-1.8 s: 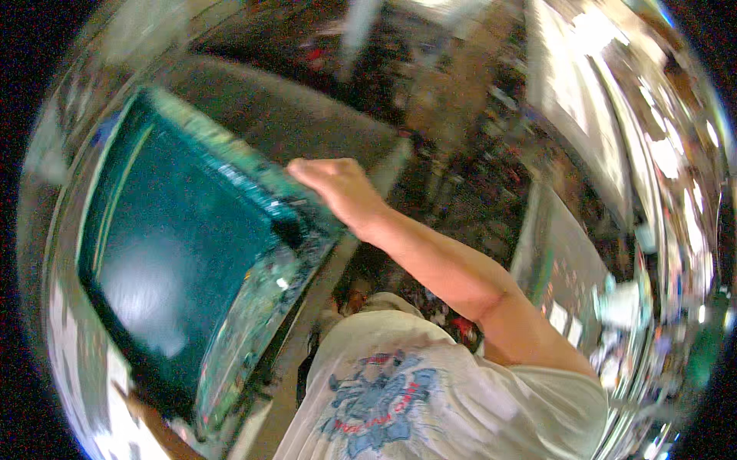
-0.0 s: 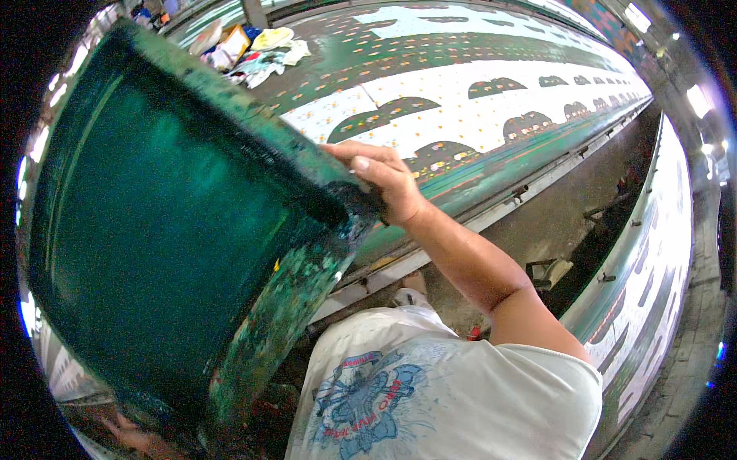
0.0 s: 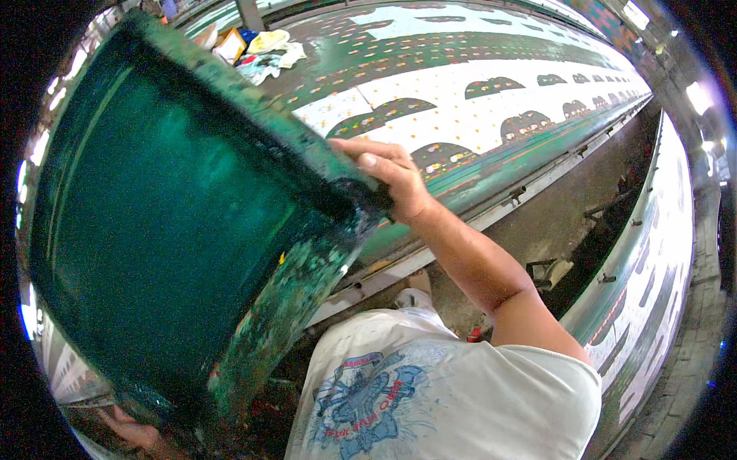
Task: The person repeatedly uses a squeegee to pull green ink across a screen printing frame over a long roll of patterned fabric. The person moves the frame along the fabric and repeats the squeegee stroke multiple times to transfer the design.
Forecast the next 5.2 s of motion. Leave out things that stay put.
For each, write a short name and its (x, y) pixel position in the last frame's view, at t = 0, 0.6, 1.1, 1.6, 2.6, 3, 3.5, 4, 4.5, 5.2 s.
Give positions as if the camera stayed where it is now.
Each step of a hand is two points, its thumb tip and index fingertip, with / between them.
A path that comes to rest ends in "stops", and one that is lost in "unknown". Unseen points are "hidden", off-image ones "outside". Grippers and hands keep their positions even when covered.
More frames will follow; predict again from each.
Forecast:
green screen printing frame: (173, 230) (417, 91) (451, 100) (455, 98) (436, 113) (437, 114) (428, 119) (424, 122) (423, 121) (433, 118)
paint-stained squeegee: (279, 316) (462, 178) (492, 171) (492, 172) (473, 170) (462, 154) (411, 80) (402, 70) (393, 57) (462, 133)
left hand: (98, 394)/(100, 381) (202, 154)/(202, 156) (284, 140)/(282, 148) (313, 130)/(312, 145) (338, 124)/(317, 138) (338, 125)/(321, 137) (326, 140)/(309, 151) (319, 149)/(306, 161) (324, 144)/(315, 159) (323, 145)/(319, 144)
right hand: (362, 164)/(331, 148) (533, 116)/(523, 116) (552, 121)/(542, 122) (541, 130)/(539, 111) (506, 161)/(491, 154) (500, 149)/(475, 137) (430, 77)/(414, 73) (420, 67)/(405, 66) (408, 58)/(399, 52) (480, 127)/(467, 124)

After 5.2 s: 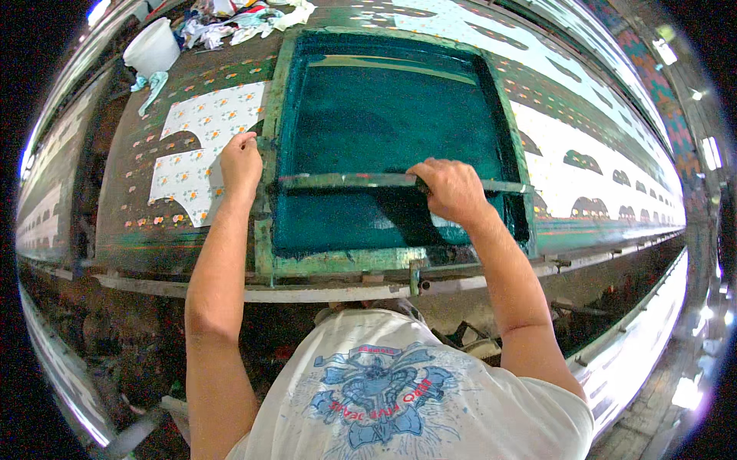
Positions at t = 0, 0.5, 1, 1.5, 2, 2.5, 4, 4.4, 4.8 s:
green screen printing frame: (391, 147) (396, 142) (409, 147) (416, 143) (435, 149) (477, 151) (610, 175) (583, 174) (598, 178)
paint-stained squeegee: (403, 182) (403, 243) (410, 247) (418, 254) (439, 251) (473, 240) (611, 234) (611, 232) (604, 220)
left hand: (251, 138)/(253, 134) (253, 134)/(256, 131) (221, 143)/(217, 151) (225, 137)/(220, 163) (223, 133)/(231, 155) (248, 101)/(257, 118) (560, 154)/(552, 160) (555, 152)/(536, 163) (566, 153)/(552, 171)
right hand: (431, 185)/(415, 174) (407, 267)/(412, 229) (525, 220)/(527, 201) (531, 215)/(527, 202) (570, 213)/(543, 193) (597, 206)/(579, 183) (636, 217)/(631, 207) (618, 241)/(618, 232) (616, 224)/(611, 217)

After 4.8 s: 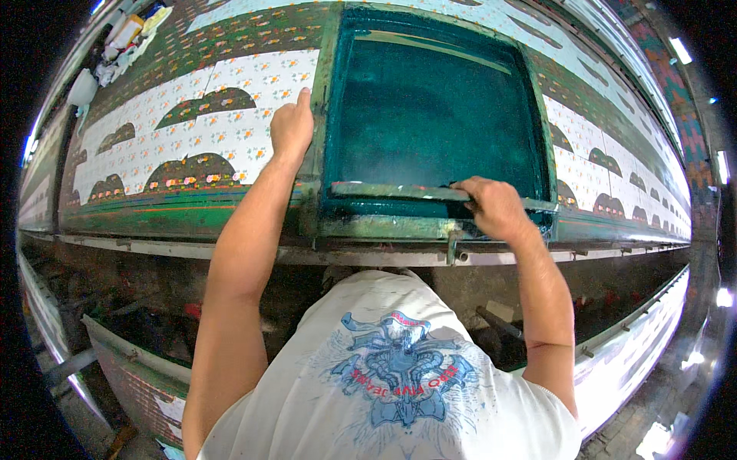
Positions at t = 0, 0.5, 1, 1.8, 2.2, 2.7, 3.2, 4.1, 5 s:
green screen printing frame: (435, 121) (433, 121) (433, 122) (423, 123) (428, 124) (437, 125) (433, 124) (456, 123) (523, 134)
paint-stained squeegee: (438, 193) (432, 207) (435, 99) (436, 44) (440, 99) (444, 206) (468, 219) (451, 227) (514, 221)
left hand: (307, 89)/(305, 121) (312, 92)/(310, 105) (298, 100)/(294, 107) (290, 108)/(282, 116) (292, 106)/(291, 108) (295, 102)/(298, 99) (281, 101)/(278, 109) (272, 100)/(264, 134) (301, 70)/(316, 98)
right hand: (474, 204)/(458, 188) (466, 223)/(447, 197) (454, 109)/(439, 90) (453, 51)/(440, 42) (460, 107)/(444, 94) (461, 217)/(451, 195) (490, 225)/(491, 208) (555, 186)/(553, 174) (615, 174)/(599, 156)

